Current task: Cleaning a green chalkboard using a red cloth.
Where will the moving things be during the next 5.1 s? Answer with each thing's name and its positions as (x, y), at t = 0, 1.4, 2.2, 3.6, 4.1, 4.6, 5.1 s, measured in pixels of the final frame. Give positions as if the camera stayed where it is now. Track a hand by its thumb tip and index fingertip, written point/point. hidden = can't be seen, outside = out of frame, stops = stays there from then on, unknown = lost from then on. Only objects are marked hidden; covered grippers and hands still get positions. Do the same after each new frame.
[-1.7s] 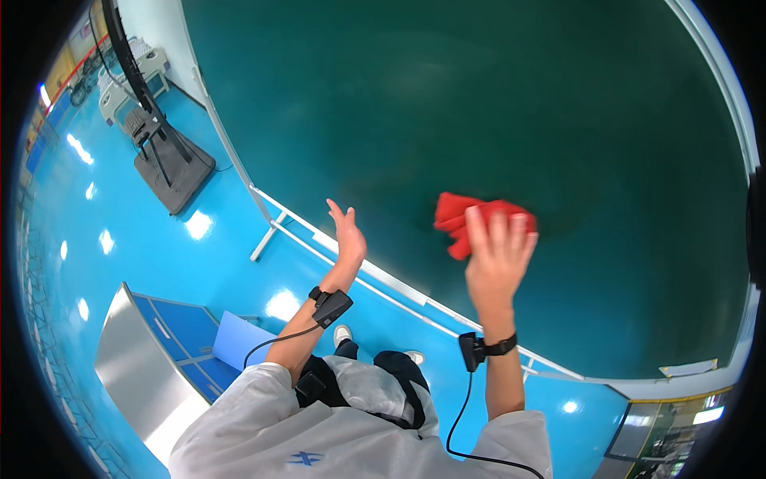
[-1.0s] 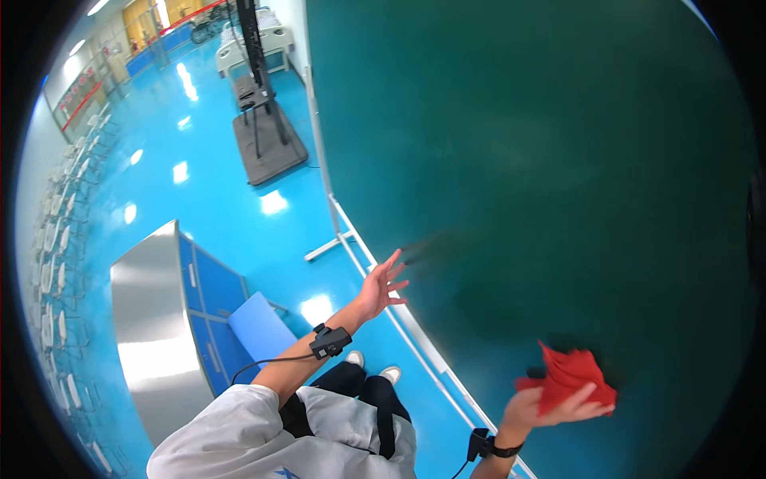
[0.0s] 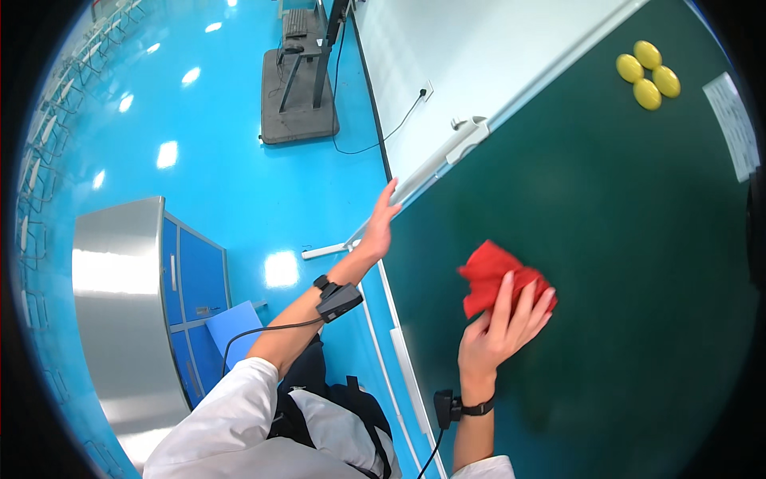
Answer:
red cloth: (503, 280) (389, 269) (494, 271) (403, 269) (408, 264) (534, 357) (413, 316)
left hand: (395, 202)/(393, 181) (380, 269)/(390, 264) (406, 184)/(427, 187) (383, 182)/(400, 170) (385, 176)/(401, 165) (386, 176)/(401, 164) (417, 267)/(433, 228)
right hand: (500, 308)/(504, 275) (395, 285)/(393, 263) (502, 264)/(529, 244) (407, 288)/(408, 272) (410, 277)/(409, 263) (518, 357)/(548, 362) (410, 330)/(408, 314)

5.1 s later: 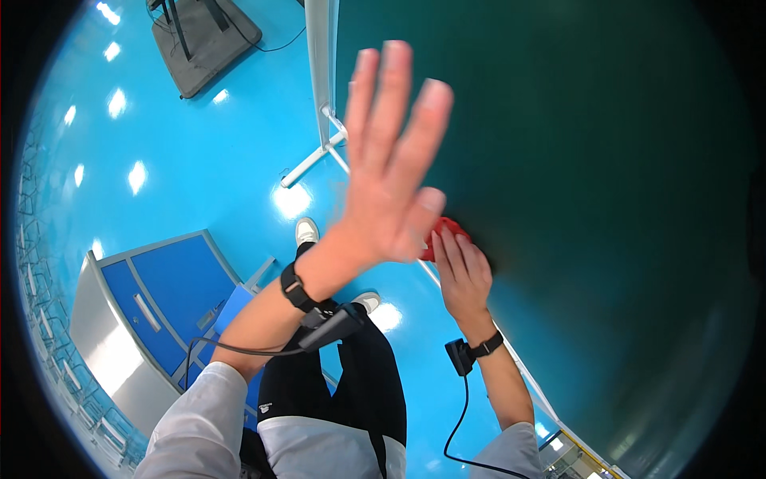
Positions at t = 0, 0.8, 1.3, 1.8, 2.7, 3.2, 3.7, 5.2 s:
red cloth: (446, 237) (490, 289) (562, 354) (604, 415) (560, 392) (578, 426) (521, 371) (533, 396)
left hand: (427, 182)/(433, 76) (493, 199)/(547, 194) (475, 234)/(520, 205) (478, 273)/(471, 218) (483, 346)/(464, 296) (512, 364)/(529, 336) (534, 394)/(557, 365) (539, 401)/(561, 397)
right hand: (448, 259)/(438, 237) (492, 308)/(485, 294) (555, 357)/(569, 358) (592, 399)/(607, 411) (552, 390)/(563, 397) (580, 418)/(588, 431) (520, 377)/(512, 373) (535, 401)/(530, 399)

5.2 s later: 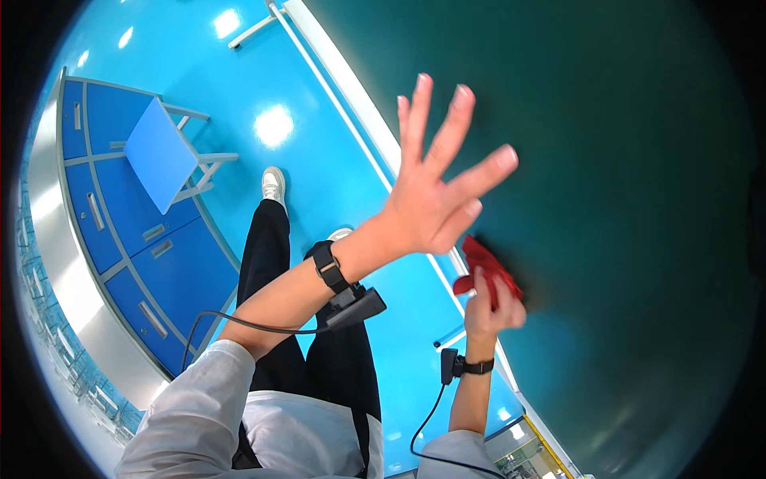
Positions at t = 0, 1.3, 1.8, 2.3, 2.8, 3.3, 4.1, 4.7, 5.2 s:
red cloth: (486, 271) (534, 348) (556, 409) (580, 398) (591, 399) (593, 426) hidden hidden (651, 434)
left hand: (478, 194)/(520, 157) (586, 306)/(656, 297) (603, 401)/(649, 411) unknown
right hand: (491, 286)/(481, 273) (529, 349)/(537, 356) (551, 402)/(563, 414) (562, 391)/(582, 406) (580, 394)/(593, 409) (588, 418)/(599, 431) unknown

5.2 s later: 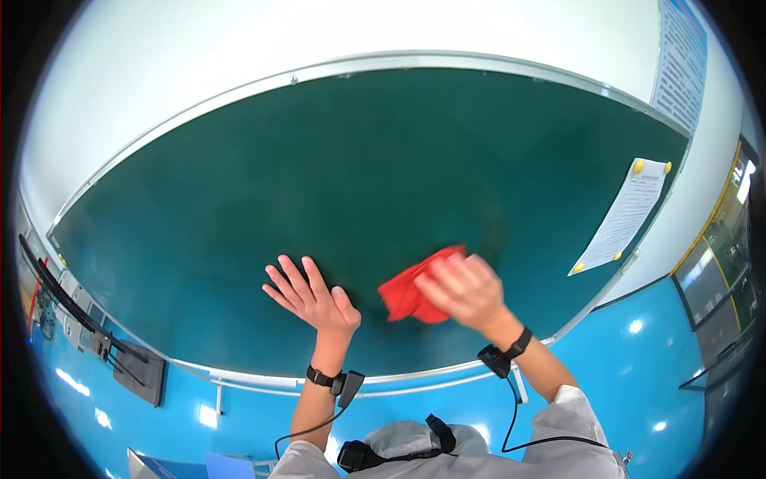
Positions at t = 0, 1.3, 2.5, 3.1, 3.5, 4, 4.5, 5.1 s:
red cloth: (421, 285) (376, 183) (168, 203) (147, 162) (172, 161) (170, 183) (505, 127) (422, 169)
left hand: (332, 289)/(300, 255) (213, 248)/(175, 216) (145, 247)/(122, 219) (144, 248)/(122, 221) (137, 248)/(115, 224) (137, 248)/(114, 223) (132, 252)/(109, 228) (215, 240)/(195, 187)
right hand: (450, 279)/(430, 270) (439, 190)/(407, 147) (189, 224)/(167, 199) (157, 193)/(141, 165) (200, 179)/(165, 146) (208, 201)/(171, 173) (487, 139)/(516, 108) (448, 192)/(435, 157)

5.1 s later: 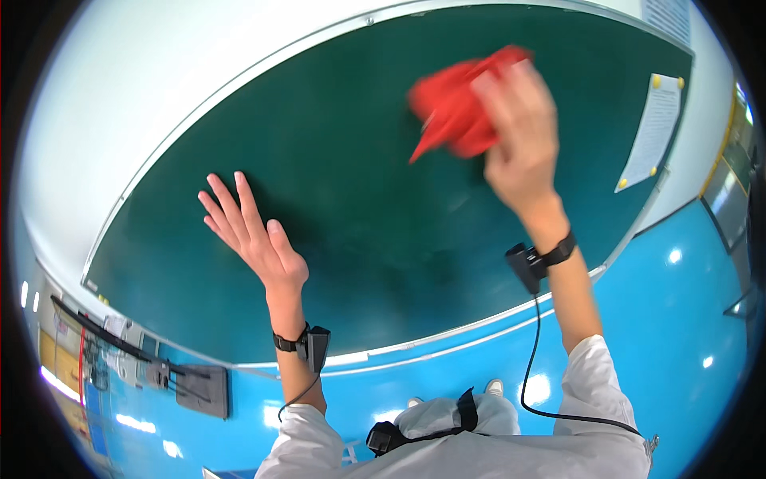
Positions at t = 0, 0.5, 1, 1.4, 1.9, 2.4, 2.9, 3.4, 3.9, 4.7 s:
red cloth: (467, 103) (420, 264) (480, 114) (330, 300) (272, 236) (464, 244) (427, 265) (548, 226) (613, 115) (613, 61)
left hand: (274, 217)/(242, 170) (265, 284)/(224, 270) (280, 294)/(247, 279) (285, 301)/(259, 281) (296, 299)/(270, 278) (285, 304)/(253, 288) (351, 290)/(319, 255) (389, 280)/(344, 251) (417, 258)/(386, 229) (419, 261)/(398, 233)
right hand: (494, 122)/(478, 88) (427, 264)/(408, 263) (468, 151)/(478, 105) (349, 297)/(330, 295) (302, 251)/(268, 231) (438, 253)/(457, 234) (441, 266)/(428, 253) (536, 229)/(557, 210) (613, 137)/(623, 105) (595, 87)/(617, 52)

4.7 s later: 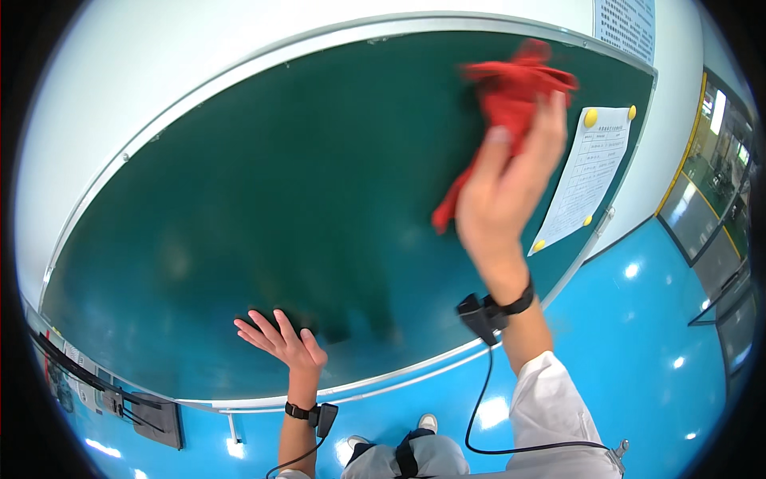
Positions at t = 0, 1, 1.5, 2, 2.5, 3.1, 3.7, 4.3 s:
red cloth: (515, 102) (348, 272) (433, 292) (469, 297) (549, 269) (579, 234) (600, 204) (649, 76)
left hand: (298, 332)/(268, 309) (334, 335)/(299, 297) (323, 328)/(290, 296) (329, 327)/(269, 306) (353, 320)/(292, 301) (345, 320)/(291, 302) unknown
right hand: (484, 141)/(520, 89) (387, 266)/(355, 251) (442, 289)/(440, 279) (476, 293)/(474, 286) (534, 271)/(550, 257) (571, 236)/(590, 221) (602, 203)/(613, 187) (652, 78)/(655, 63)

